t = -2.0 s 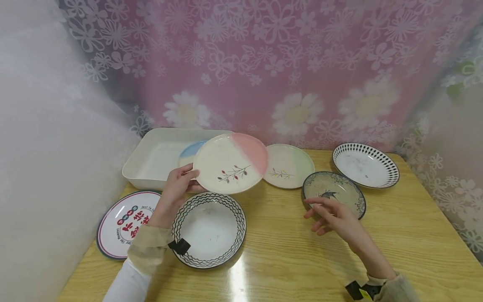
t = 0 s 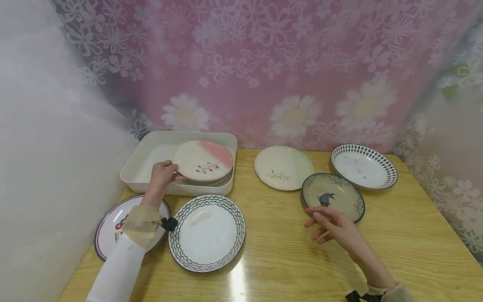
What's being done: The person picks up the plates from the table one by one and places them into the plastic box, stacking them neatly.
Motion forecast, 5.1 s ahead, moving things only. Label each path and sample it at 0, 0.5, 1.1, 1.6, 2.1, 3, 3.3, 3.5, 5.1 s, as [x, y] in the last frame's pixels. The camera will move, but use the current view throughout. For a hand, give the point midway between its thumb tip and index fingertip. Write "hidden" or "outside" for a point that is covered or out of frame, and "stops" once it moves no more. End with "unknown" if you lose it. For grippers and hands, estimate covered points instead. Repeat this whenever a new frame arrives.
left hand: [183, 163] [184, 165] [177, 173] [181, 174] [183, 167] [191, 155] [206, 155] [215, 159] [249, 192]
right hand: [314, 210] [313, 211] [313, 212] [311, 211] [310, 213] [353, 180] [378, 168] [396, 167] unknown

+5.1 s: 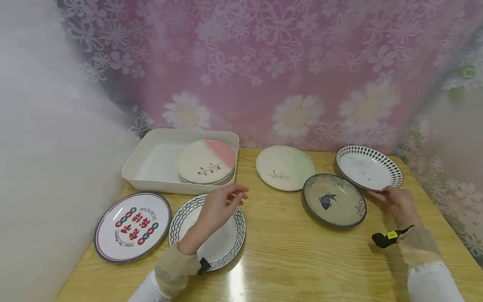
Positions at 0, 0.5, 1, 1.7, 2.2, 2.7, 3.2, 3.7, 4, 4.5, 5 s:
white plate with black diamond rim: hidden [384, 167] [370, 154] [307, 165] [282, 187] [278, 193] [270, 183] [245, 158] [222, 146] [205, 152] [206, 156]
left hand: [250, 192] [251, 190] [254, 189] [261, 182] [256, 188] [252, 194] [243, 184] [221, 167] [202, 159] [189, 163] [190, 166]

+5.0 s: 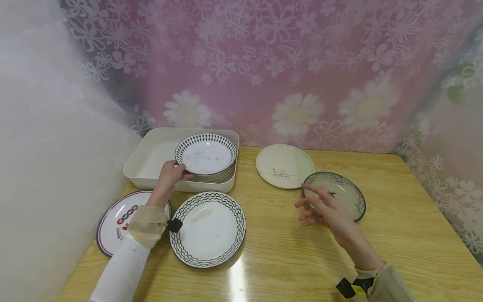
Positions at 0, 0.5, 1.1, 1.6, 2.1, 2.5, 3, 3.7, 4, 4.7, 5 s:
beige dish with blue fish: [334, 196] [334, 196] [334, 196] [334, 196] [334, 196] [334, 196] [333, 197] [333, 200] [335, 200] [323, 197] [309, 198]
left hand: [190, 165] [192, 166] [189, 169] [182, 157] [213, 159] [243, 168] [257, 184] [259, 193] [259, 193] [261, 195] [263, 195]
right hand: [309, 188] [307, 191] [308, 195] [332, 184] [367, 171] [374, 183] [366, 200] [366, 203] [368, 205] [355, 199] [341, 197]

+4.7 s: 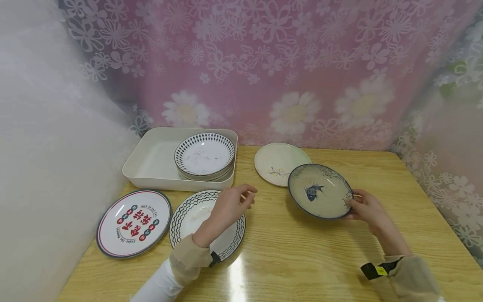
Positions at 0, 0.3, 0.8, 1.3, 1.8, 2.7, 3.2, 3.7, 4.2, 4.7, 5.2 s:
beige dish with blue fish: [321, 191] [307, 193] [284, 203] [279, 208] [269, 202] [229, 162] [206, 150] stops
left hand: [260, 193] [262, 193] [262, 194] [257, 200] [248, 196] [210, 167] [193, 158] [191, 159] stops
right hand: [352, 195] [338, 194] [317, 198] [310, 204] [303, 195] [301, 191] [303, 192] [304, 195] stops

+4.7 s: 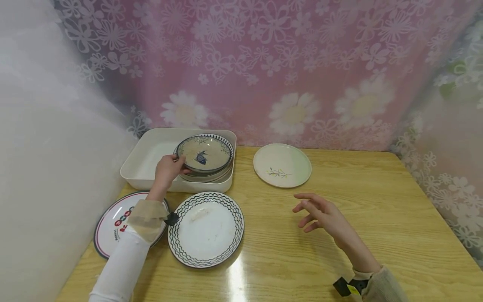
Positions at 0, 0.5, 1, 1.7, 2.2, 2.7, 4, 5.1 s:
green and cream plate: [282, 165] [282, 165] [282, 165] [282, 165] [282, 165] [282, 165] [284, 167] [294, 166]
left hand: [190, 160] [189, 163] [192, 164] [187, 155] [209, 154] [228, 170] [237, 186] [241, 188]
right hand: [302, 198] [302, 199] [307, 198] [330, 169] [329, 156] [317, 166] [315, 170] [326, 170]

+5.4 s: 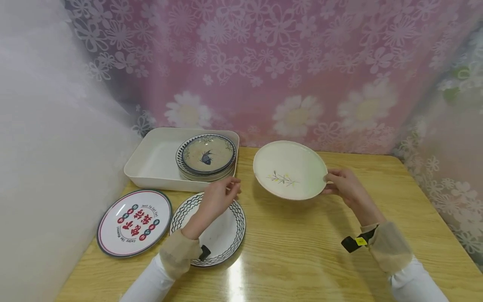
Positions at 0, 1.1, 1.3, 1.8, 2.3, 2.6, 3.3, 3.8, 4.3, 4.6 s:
green and cream plate: [291, 170] [271, 205] [269, 204] [259, 191] [241, 165] [220, 146] [204, 149] [205, 151] stops
left hand: [245, 184] [243, 199] [241, 197] [230, 185] [211, 165] [195, 153] [185, 156] stops
right hand: [326, 174] [310, 202] [308, 202] [301, 188] [294, 183] [297, 187] [301, 195] [300, 197] stops

